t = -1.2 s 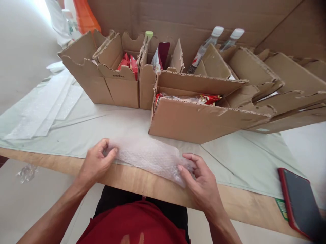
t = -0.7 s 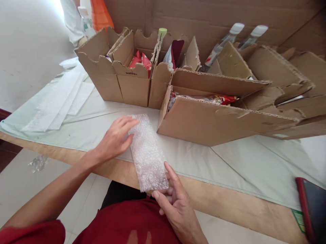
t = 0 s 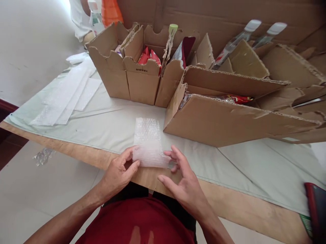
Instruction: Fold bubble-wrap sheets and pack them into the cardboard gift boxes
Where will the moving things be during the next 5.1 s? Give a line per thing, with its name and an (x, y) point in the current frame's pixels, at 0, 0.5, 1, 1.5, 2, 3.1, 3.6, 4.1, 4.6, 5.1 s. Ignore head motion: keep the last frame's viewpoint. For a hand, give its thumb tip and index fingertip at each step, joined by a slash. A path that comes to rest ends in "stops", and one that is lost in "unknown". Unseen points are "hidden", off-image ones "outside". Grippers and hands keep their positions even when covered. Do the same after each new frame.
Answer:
bubble-wrap sheet: (150, 144) (152, 144) (150, 143) (155, 145) (153, 151) (193, 186) (247, 139) (237, 135) stops
cardboard box with red and clear snack bag: (227, 108) (227, 108) (227, 108) (227, 108) (227, 108) (227, 108) (211, 134) (200, 128) (197, 127) (148, 116)
left hand: (138, 160)/(142, 150) (136, 156)/(143, 150) (143, 168)/(144, 156) (140, 148)/(143, 144) (142, 146)/(145, 140) (199, 169)/(206, 145) (194, 122)/(210, 125) unknown
right hand: (163, 172)/(170, 147) (157, 155)/(159, 138) (161, 163)/(151, 161) (163, 161)/(158, 153) (158, 159)/(154, 150) (249, 183)/(250, 181) (312, 98)/(300, 113) unknown

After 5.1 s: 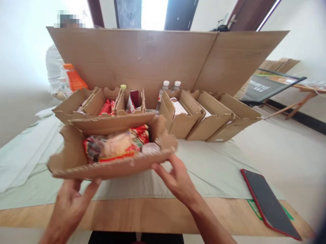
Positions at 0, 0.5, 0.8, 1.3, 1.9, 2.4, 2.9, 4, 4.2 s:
cardboard box with red and clear snack bag: (116, 148) (91, 141) (133, 154) (191, 154) (177, 142) (177, 132) (160, 107) stops
cardboard box with maroon and white pouch: (131, 102) (131, 102) (131, 102) (131, 102) (131, 102) (131, 102) (131, 102) (138, 142) (158, 169)
left hand: (102, 185)/(101, 161) (83, 174)/(81, 162) (108, 178)/(104, 172) (146, 160)/(145, 145) (169, 177)/(157, 150) (157, 163)/(154, 144) (144, 153)/(144, 143) (101, 172)/(103, 164) (102, 175)/(99, 162)
right hand: (154, 162)/(153, 157) (154, 168)/(152, 152) (169, 179)/(167, 161) (201, 191)/(205, 178) (189, 168)/(192, 160) (176, 157)/(181, 159) (153, 138)/(153, 136) (150, 163)/(145, 164) (199, 191)/(190, 176)

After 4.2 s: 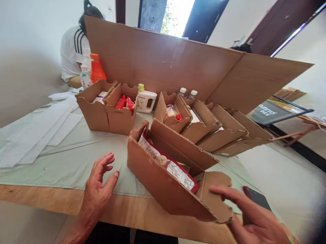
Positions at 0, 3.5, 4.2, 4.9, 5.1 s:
bubble-wrap sheet: (31, 136) (49, 143) (125, 177) (125, 170) (125, 169)
cardboard box with maroon and white pouch: (173, 173) (194, 143) stops
left hand: (116, 170)/(113, 156) (64, 168)/(69, 167) (119, 217)/(124, 223) (118, 200)/(125, 189) (120, 207)/(128, 199)

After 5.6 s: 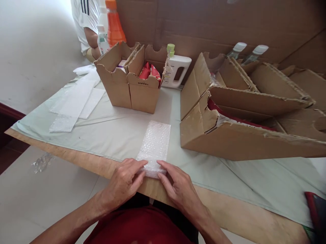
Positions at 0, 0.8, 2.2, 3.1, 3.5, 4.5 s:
bubble-wrap sheet: (154, 150) (153, 149) (152, 173) hidden hidden (235, 120)
cardboard box with maroon and white pouch: (244, 129) (244, 129) (244, 129) (244, 129) (254, 136) (250, 134)
left hand: (142, 170)/(149, 164) (141, 157)/(146, 149) (151, 177)/(151, 166) (253, 131)/(245, 118) (251, 135)/(247, 135) (250, 132)/(237, 131)
right hand: (161, 172)/(155, 164) (167, 167)/(162, 159) (164, 181)/(163, 165) unknown

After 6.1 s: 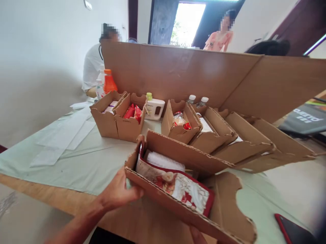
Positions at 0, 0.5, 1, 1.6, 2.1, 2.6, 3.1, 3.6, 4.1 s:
cardboard box with maroon and white pouch: (183, 186) (153, 175) (165, 162) (158, 147) (157, 130) (155, 122) stops
cardboard box with red snack packets: (131, 119) (131, 119) (131, 119) (131, 119) (131, 119) (131, 119) (131, 119) (130, 132) (158, 182)
left hand: (144, 183)/(149, 161) (123, 181)/(115, 163) (153, 200)/(140, 162) (142, 176)/(140, 152) (143, 148)/(141, 148) (153, 150)/(154, 147) (127, 193)/(135, 182) (100, 176)/(102, 166) (116, 193)/(117, 173)

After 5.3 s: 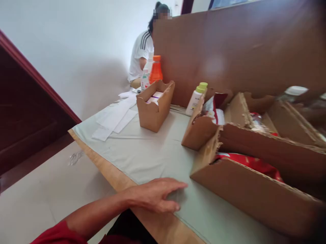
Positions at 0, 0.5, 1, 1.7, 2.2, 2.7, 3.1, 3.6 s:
bubble-wrap sheet: (112, 122) (110, 121) (142, 158) (165, 187) (170, 181) (173, 188) (173, 187) (171, 185)
left hand: (178, 204)/(188, 185) (102, 139)/(105, 138) (151, 199)/(154, 200) (162, 190)/(165, 192) (158, 214)/(168, 210) (159, 205)/(165, 202) (162, 207)/(166, 197) (162, 191)/(167, 184)

